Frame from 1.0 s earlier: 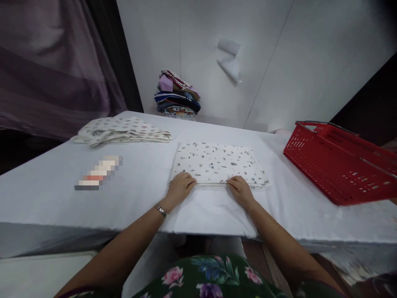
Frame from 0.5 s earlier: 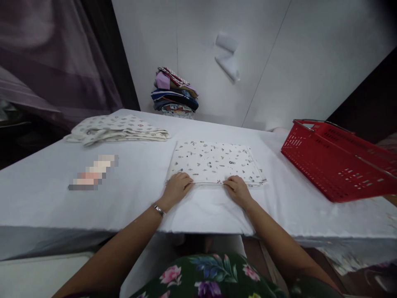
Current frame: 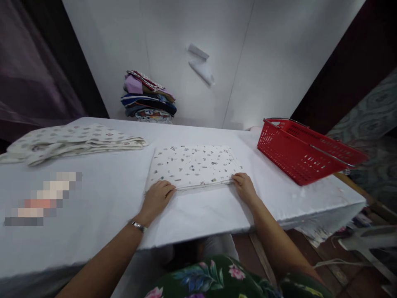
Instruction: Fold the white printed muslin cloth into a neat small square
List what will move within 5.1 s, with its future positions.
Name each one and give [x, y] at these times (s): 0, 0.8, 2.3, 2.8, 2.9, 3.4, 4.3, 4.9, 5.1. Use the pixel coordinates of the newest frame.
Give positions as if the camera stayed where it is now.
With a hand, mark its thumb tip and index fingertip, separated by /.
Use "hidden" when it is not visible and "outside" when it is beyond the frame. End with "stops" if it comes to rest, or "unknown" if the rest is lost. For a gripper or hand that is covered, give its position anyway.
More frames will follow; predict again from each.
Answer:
folded white muslin cloth with small prints: [195, 166] [195, 165] [196, 166] [201, 167] [202, 167] [204, 171] [204, 170] [202, 168] [200, 169]
left hand: [175, 190]/[176, 190] [171, 190]/[175, 190] [171, 192]/[175, 192] [164, 197]/[167, 200] [158, 199]/[160, 202] [150, 197]/[147, 199] [152, 186]/[153, 193] [155, 191]/[152, 188] [152, 193]/[148, 188]
right hand: [234, 180]/[229, 179] [235, 180]/[231, 181] [244, 181]/[241, 180] [217, 191]/[214, 182] [218, 192]/[215, 183] [209, 198]/[206, 186] stops

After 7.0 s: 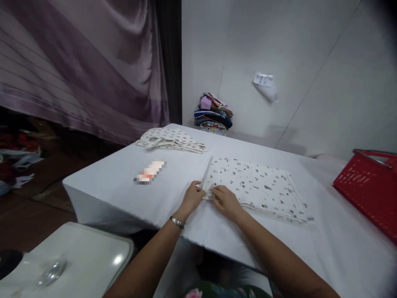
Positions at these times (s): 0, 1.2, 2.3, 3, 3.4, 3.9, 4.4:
folded white muslin cloth with small prints: [254, 185] [244, 181] [240, 182] [243, 181] [249, 181] stops
left hand: [203, 192]/[201, 184] [219, 172]/[216, 164] [225, 161]/[219, 156] [225, 161]/[220, 156] [241, 169]/[235, 164] [281, 207]/[277, 206] [306, 208]/[303, 208]
right hand: [215, 198]/[211, 194] [273, 186]/[275, 178] [284, 168]/[286, 172] [293, 173]/[293, 178] [313, 212]/[314, 217] stops

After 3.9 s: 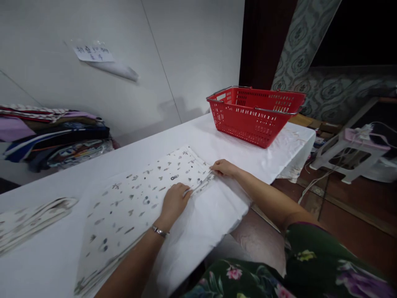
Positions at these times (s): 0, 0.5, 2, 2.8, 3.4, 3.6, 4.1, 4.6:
left hand: [190, 191]/[190, 192] [206, 172]/[206, 173] [207, 172]/[206, 176] [207, 172]/[205, 177] [206, 173]/[205, 177] [207, 174]/[205, 177] [210, 176]/[209, 176] [203, 187]/[203, 181]
right hand: [209, 169]/[215, 171] [210, 168]/[214, 173] [212, 177]/[217, 177] [212, 178]/[217, 179] [212, 175]/[215, 173] [213, 174]/[215, 170] [211, 169]/[213, 169] [213, 175]/[212, 170]

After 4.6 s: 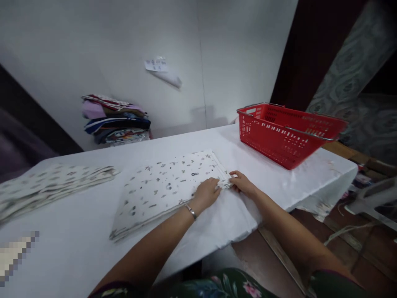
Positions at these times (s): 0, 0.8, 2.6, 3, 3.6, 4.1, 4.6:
left hand: [219, 189]/[219, 183] [138, 212]/[131, 203] [137, 169]/[136, 170] [138, 170]/[136, 168] [145, 180]/[140, 175] [133, 202]/[133, 196] [112, 243]/[118, 240]
right hand: [230, 180]/[229, 176] [233, 182]/[232, 176] [207, 149]/[210, 151] [208, 152]/[210, 149] [203, 160]/[204, 154] [206, 174]/[206, 168] [157, 217]/[156, 219]

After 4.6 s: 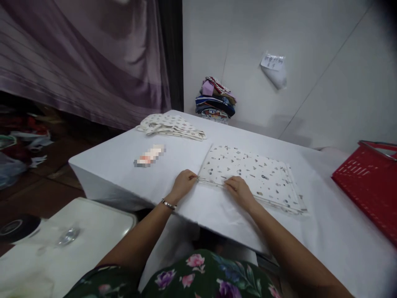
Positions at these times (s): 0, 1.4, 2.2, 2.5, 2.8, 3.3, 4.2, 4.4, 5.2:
left hand: [195, 178]/[197, 179] [197, 182]/[197, 183] [198, 178]/[199, 180] [198, 178]/[198, 180] [199, 177]/[197, 179] [198, 175]/[196, 172] [200, 175]/[197, 172] [202, 175]/[201, 173] [221, 184]/[222, 186]
right hand: [227, 184]/[223, 184] [207, 180]/[204, 177] [207, 181]/[203, 179] [208, 180]/[204, 178] [206, 183]/[203, 181] [208, 186]/[206, 181] [271, 201]/[267, 198] [261, 195]/[256, 193] [262, 198]/[257, 195]

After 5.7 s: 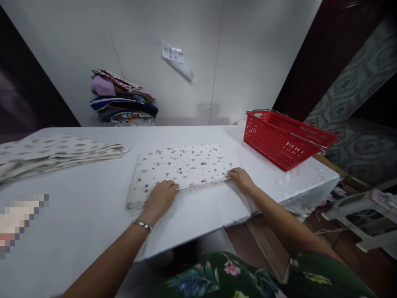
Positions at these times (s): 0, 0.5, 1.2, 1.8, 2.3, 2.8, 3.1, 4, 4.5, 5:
folded white muslin cloth with small prints: [182, 166] [182, 167] [181, 167] [181, 169] [181, 168] [184, 171] [186, 172] [188, 171] [188, 173] [182, 172]
left hand: [176, 191]/[178, 190] [181, 188]/[182, 191] [180, 190]/[183, 190] [181, 192]/[183, 194] [180, 192]/[182, 196] [182, 194]/[181, 197] [183, 194]/[181, 199] [136, 163]/[137, 166] unknown
right hand: [230, 176]/[227, 175] [233, 174]/[230, 175] [235, 176]/[231, 175] [233, 171]/[231, 172] [233, 171]/[234, 171] [220, 175]/[219, 168] [217, 173]/[214, 166] [219, 177]/[215, 174] [215, 176]/[214, 169] [212, 172]/[214, 165]

